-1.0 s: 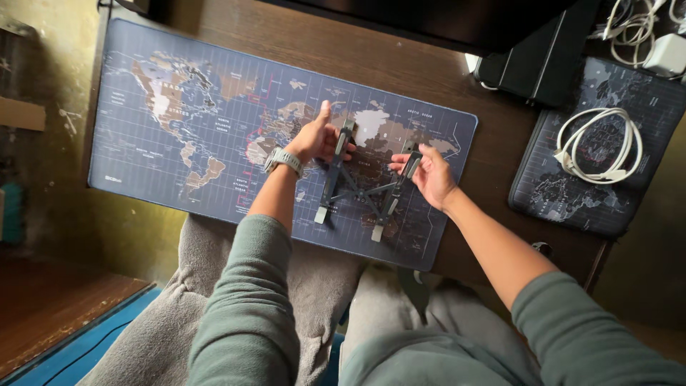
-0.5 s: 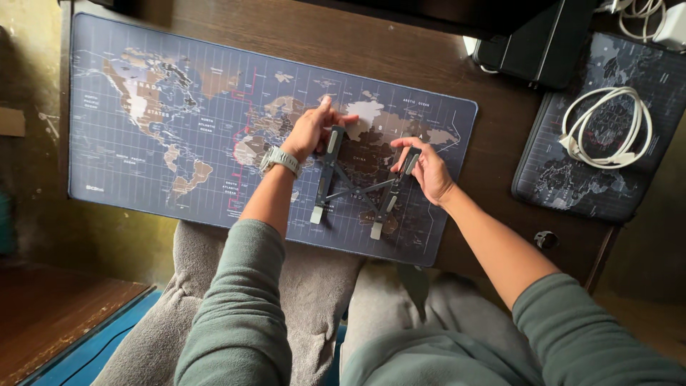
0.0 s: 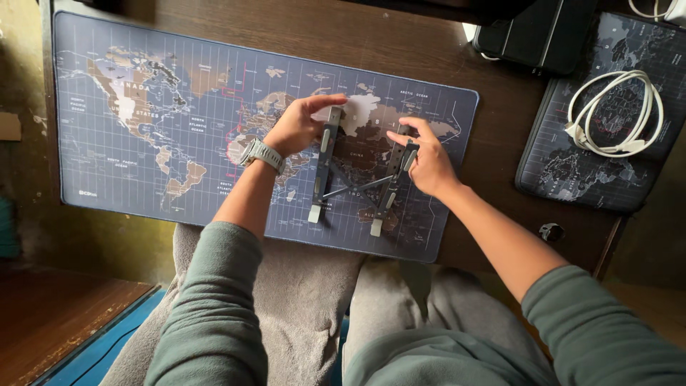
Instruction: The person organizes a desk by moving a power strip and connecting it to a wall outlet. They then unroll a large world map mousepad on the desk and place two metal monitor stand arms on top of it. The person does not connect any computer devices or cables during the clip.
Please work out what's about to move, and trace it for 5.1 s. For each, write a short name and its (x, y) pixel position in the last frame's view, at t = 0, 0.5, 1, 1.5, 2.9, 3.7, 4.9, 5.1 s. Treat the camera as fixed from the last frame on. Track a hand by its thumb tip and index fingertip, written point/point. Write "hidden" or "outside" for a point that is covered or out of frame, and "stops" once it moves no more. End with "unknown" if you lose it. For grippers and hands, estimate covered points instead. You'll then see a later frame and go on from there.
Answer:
folding metal laptop stand: (355, 190) (353, 184) (353, 182) (352, 181) (347, 162) (250, 94) (239, 100) (246, 97)
left hand: (326, 129)/(348, 100) (338, 133)/(338, 104) (337, 109)/(337, 105) (339, 99)/(337, 102) (308, 167)/(301, 158) (217, 95)/(209, 85) (214, 103)/(203, 90) (218, 98)/(207, 86)
right hand: (401, 150)/(397, 125) (408, 147)/(395, 121) (408, 131)/(402, 124) (400, 124)/(403, 123) (387, 157)/(388, 154) (306, 87)/(306, 91) (296, 92)/(297, 101) (301, 89)/(302, 98)

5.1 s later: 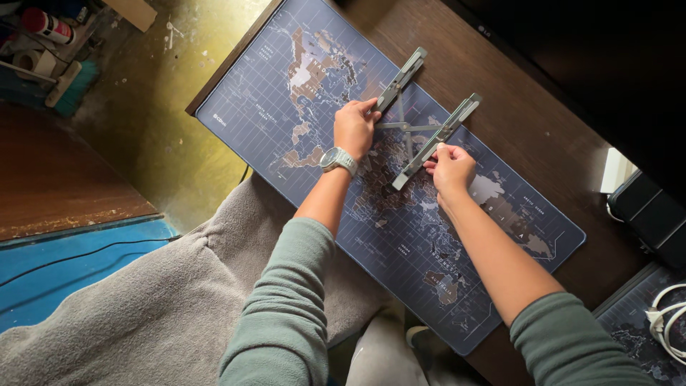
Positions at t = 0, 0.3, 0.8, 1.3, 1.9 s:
folding metal laptop stand: (407, 128) (408, 128) (419, 123) (420, 123) (427, 128)
left hand: (378, 112)/(375, 99) (379, 118)/(375, 101) (389, 114)/(393, 92) (390, 117)/(392, 89) (393, 293)/(388, 268)
right hand: (441, 144)/(435, 150) (436, 150)/(434, 153) (443, 149)/(444, 151) (444, 150)/(442, 153) (453, 309)/(449, 302)

